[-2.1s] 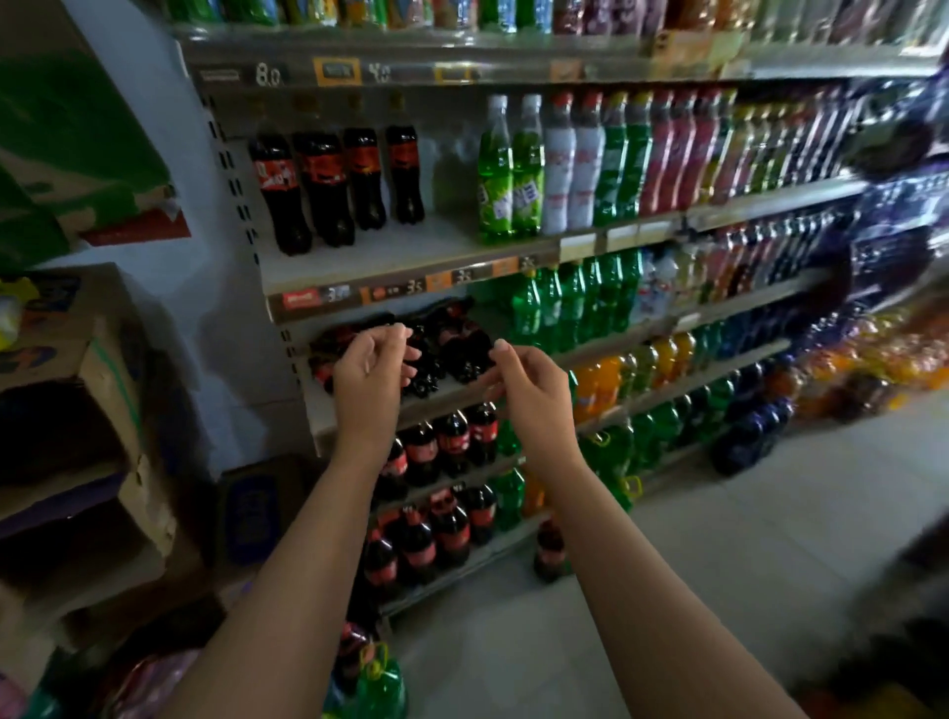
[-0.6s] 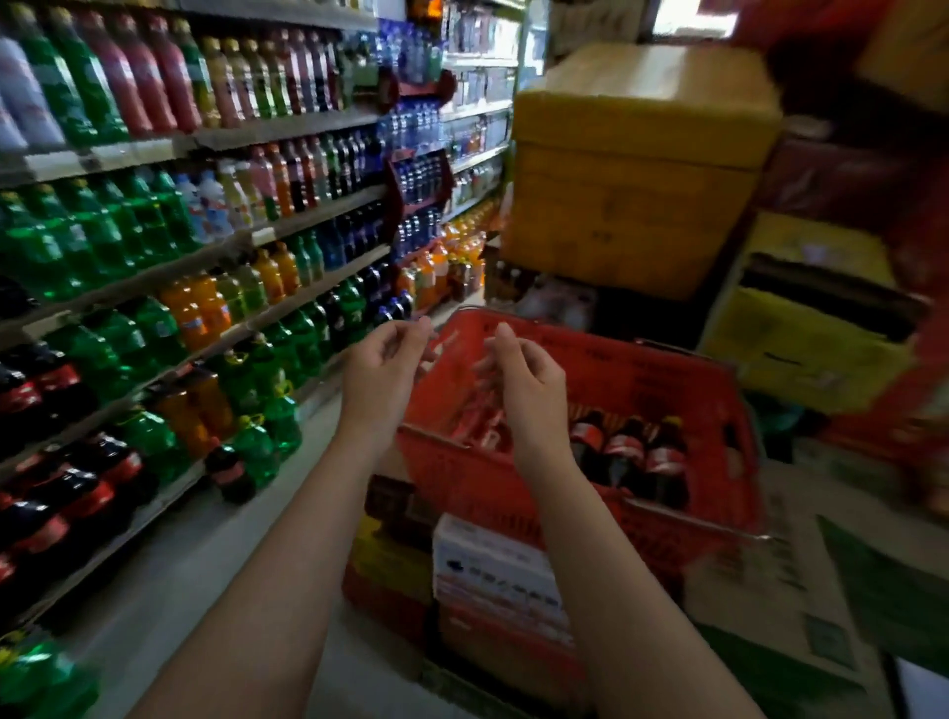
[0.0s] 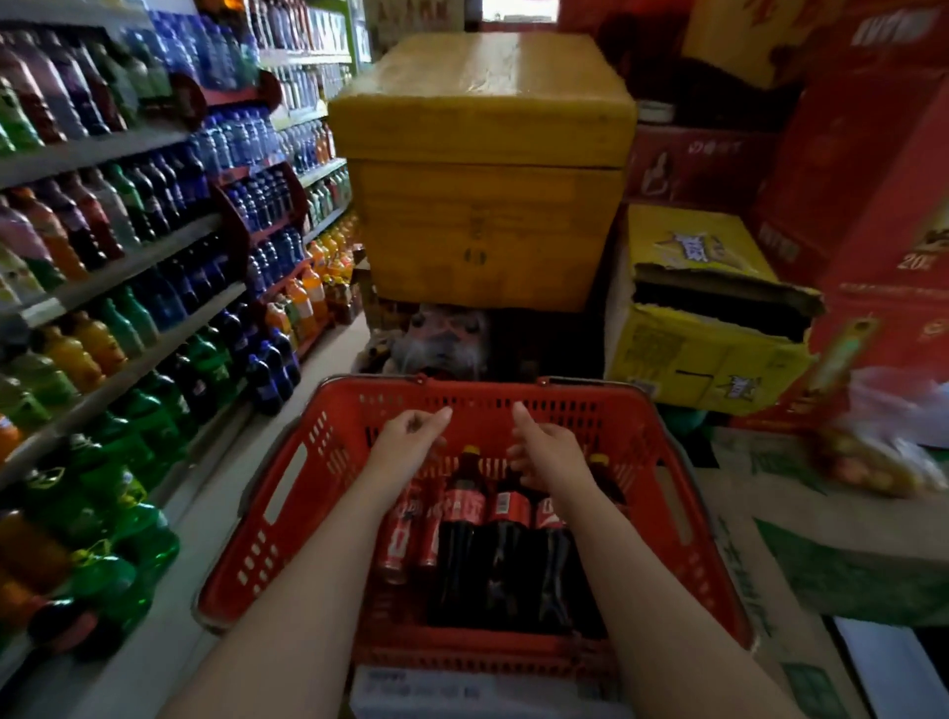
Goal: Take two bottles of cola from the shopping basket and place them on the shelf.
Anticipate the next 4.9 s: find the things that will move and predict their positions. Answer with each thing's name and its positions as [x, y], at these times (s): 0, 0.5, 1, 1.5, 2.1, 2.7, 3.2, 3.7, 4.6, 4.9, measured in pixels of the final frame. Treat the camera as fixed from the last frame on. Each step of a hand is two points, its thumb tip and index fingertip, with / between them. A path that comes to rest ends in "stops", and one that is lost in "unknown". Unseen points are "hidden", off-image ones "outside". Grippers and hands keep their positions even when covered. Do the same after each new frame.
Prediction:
cola bottle with yellow cap and red label: [461, 534] [455, 514] [446, 509] [439, 491] [328, 362] outside hidden hidden hidden hidden
cola bottle with yellow cap and red label: [507, 541] [507, 541] [494, 530] [494, 514] [408, 359] [55, 522] hidden hidden hidden hidden
left hand: [450, 410]/[444, 436] [484, 500]/[472, 523] [467, 495]/[449, 514] [458, 473]/[448, 488] [344, 344]/[358, 347] outside unknown
right hand: [513, 403]/[506, 438] [508, 472]/[532, 518] [472, 531]/[505, 526] [484, 519]/[499, 515] [419, 396]/[411, 366] [146, 553]/[83, 517] outside unknown

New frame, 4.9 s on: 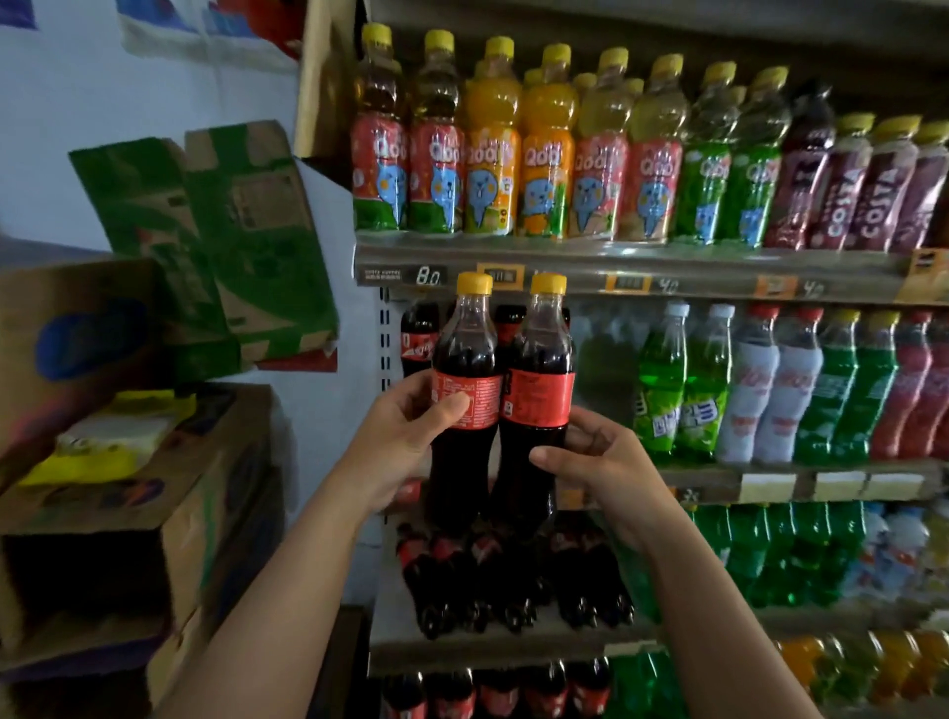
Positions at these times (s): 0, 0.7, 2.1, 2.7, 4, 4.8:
cola bottle with yellow cap and red label: [464, 411] [511, 374] [516, 368] [516, 368] [521, 355] [519, 357]
cola bottle with yellow cap and red label: [537, 408] [557, 388] [566, 371] [569, 370] [566, 357] [563, 356]
left hand: [476, 398]/[478, 380] [520, 390]/[506, 351] [533, 392]/[508, 350] [527, 398]/[506, 357] [535, 381]/[509, 362] [472, 347]/[474, 343]
right hand: [534, 458]/[532, 411] [558, 426]/[552, 390] [554, 402]/[575, 368] [560, 399]/[578, 375] [554, 381]/[571, 366] [571, 356]/[574, 353]

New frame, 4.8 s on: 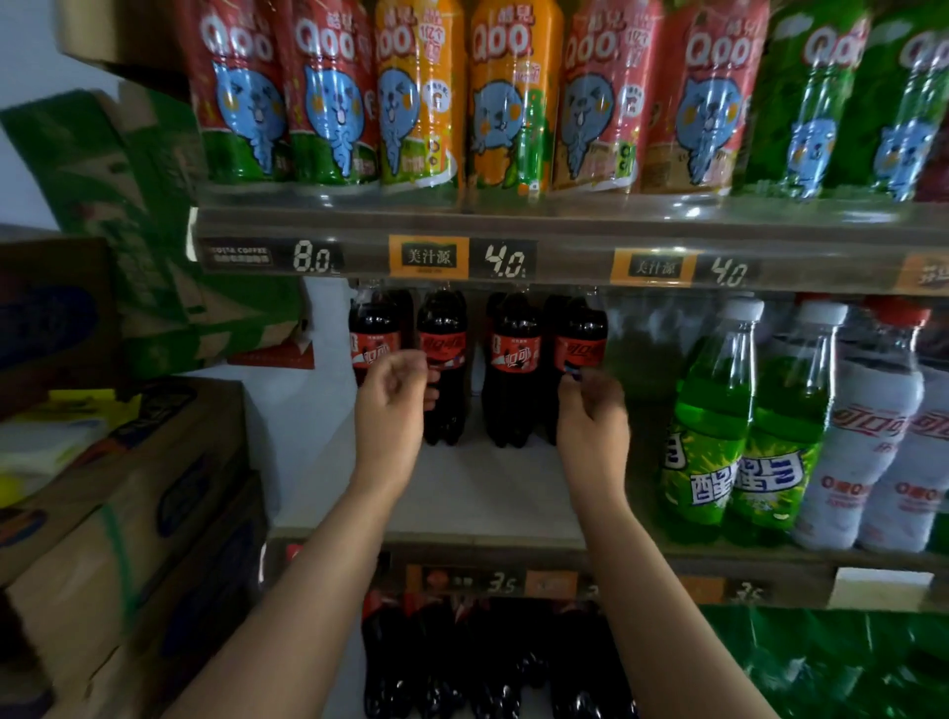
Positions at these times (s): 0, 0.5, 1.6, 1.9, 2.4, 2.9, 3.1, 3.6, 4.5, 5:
left hand: [420, 362]/[425, 355] [362, 533]/[381, 540] unknown
right hand: [571, 378]/[578, 371] [533, 564]/[514, 576] unknown

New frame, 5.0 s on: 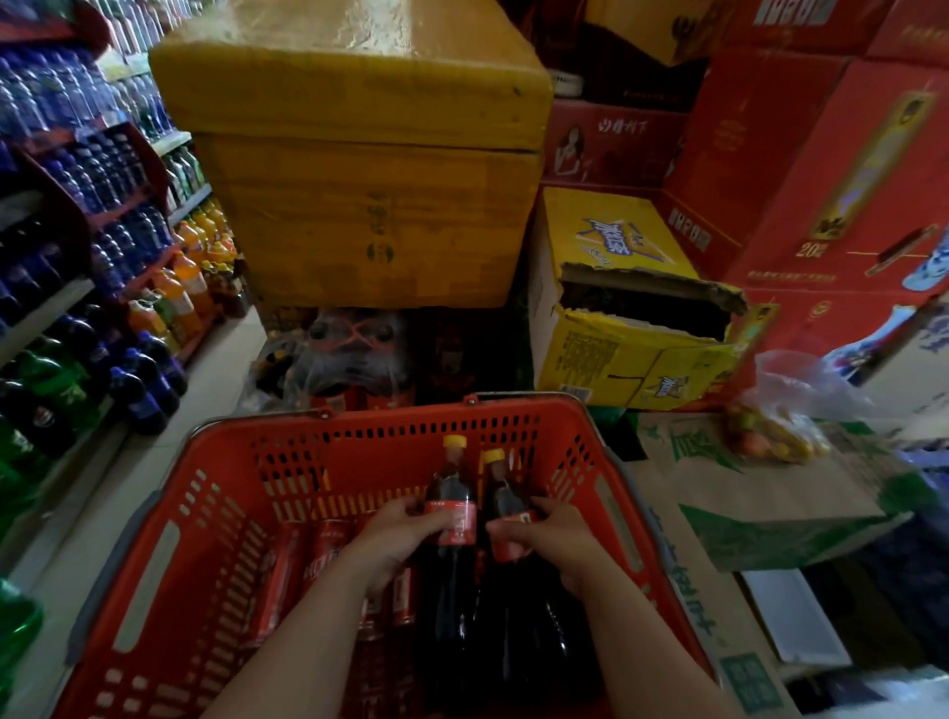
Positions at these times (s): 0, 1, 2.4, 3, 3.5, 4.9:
cola bottle with yellow cap and red label: [452, 551] outside hidden hidden hidden hidden
cola bottle with yellow cap and red label: [510, 560] [96, 547] hidden hidden hidden hidden
left hand: [465, 515]/[451, 505] outside unknown
right hand: [491, 536]/[502, 517] [71, 486]/[84, 459] unknown

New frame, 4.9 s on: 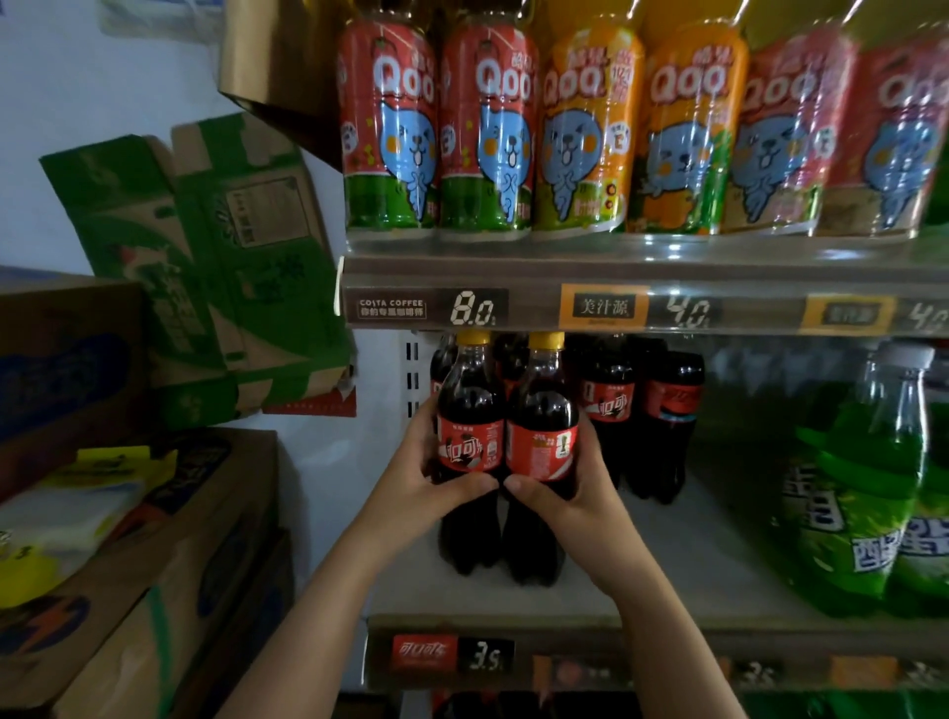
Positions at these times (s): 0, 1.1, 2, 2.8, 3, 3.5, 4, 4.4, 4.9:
cola bottle with yellow cap and red label: [470, 452] [450, 439] stops
cola bottle with yellow cap and red label: [540, 458] [527, 439] stops
left hand: [495, 479]/[456, 388] [471, 482]/[441, 422] [477, 487]/[441, 427] [477, 485]/[440, 426] [479, 486]/[436, 424] [403, 464]/[389, 454] outside unknown
right hand: [508, 477]/[551, 397] [513, 489]/[542, 428] [519, 495]/[547, 430] [514, 500]/[548, 433] [514, 500]/[550, 431] [554, 485]/[580, 452] outside unknown

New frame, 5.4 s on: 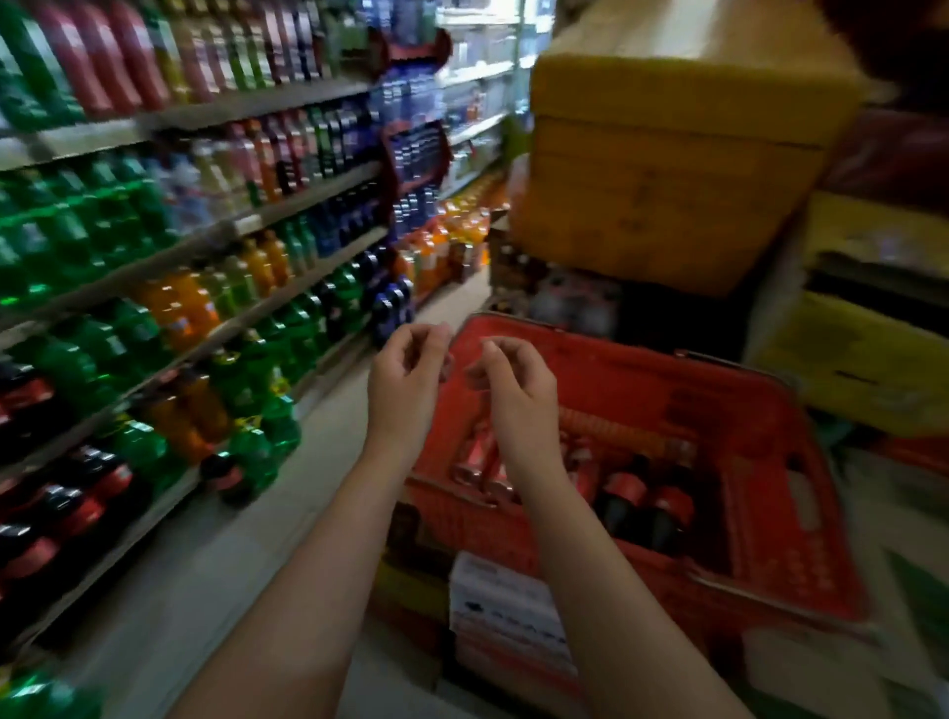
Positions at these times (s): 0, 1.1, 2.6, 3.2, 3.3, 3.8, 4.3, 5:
cola bottle with red and multicolored label: [621, 498] [622, 513] [657, 353] [584, 268] [550, 278] [229, 538] outside outside
cola bottle with red and multicolored label: [670, 508] [672, 527] [709, 374] [634, 264] [601, 262] [323, 441] outside outside
left hand: [455, 325]/[461, 347] [677, 457]/[648, 468] [667, 334]/[675, 328] [554, 250]/[563, 248] [514, 256]/[522, 256] [129, 500]/[159, 472] outside outside
right hand: [502, 347]/[488, 349] [696, 456]/[696, 490] [717, 359]/[699, 363] [628, 251]/[595, 258] [593, 250]/[556, 258] [301, 404]/[245, 428] outside outside

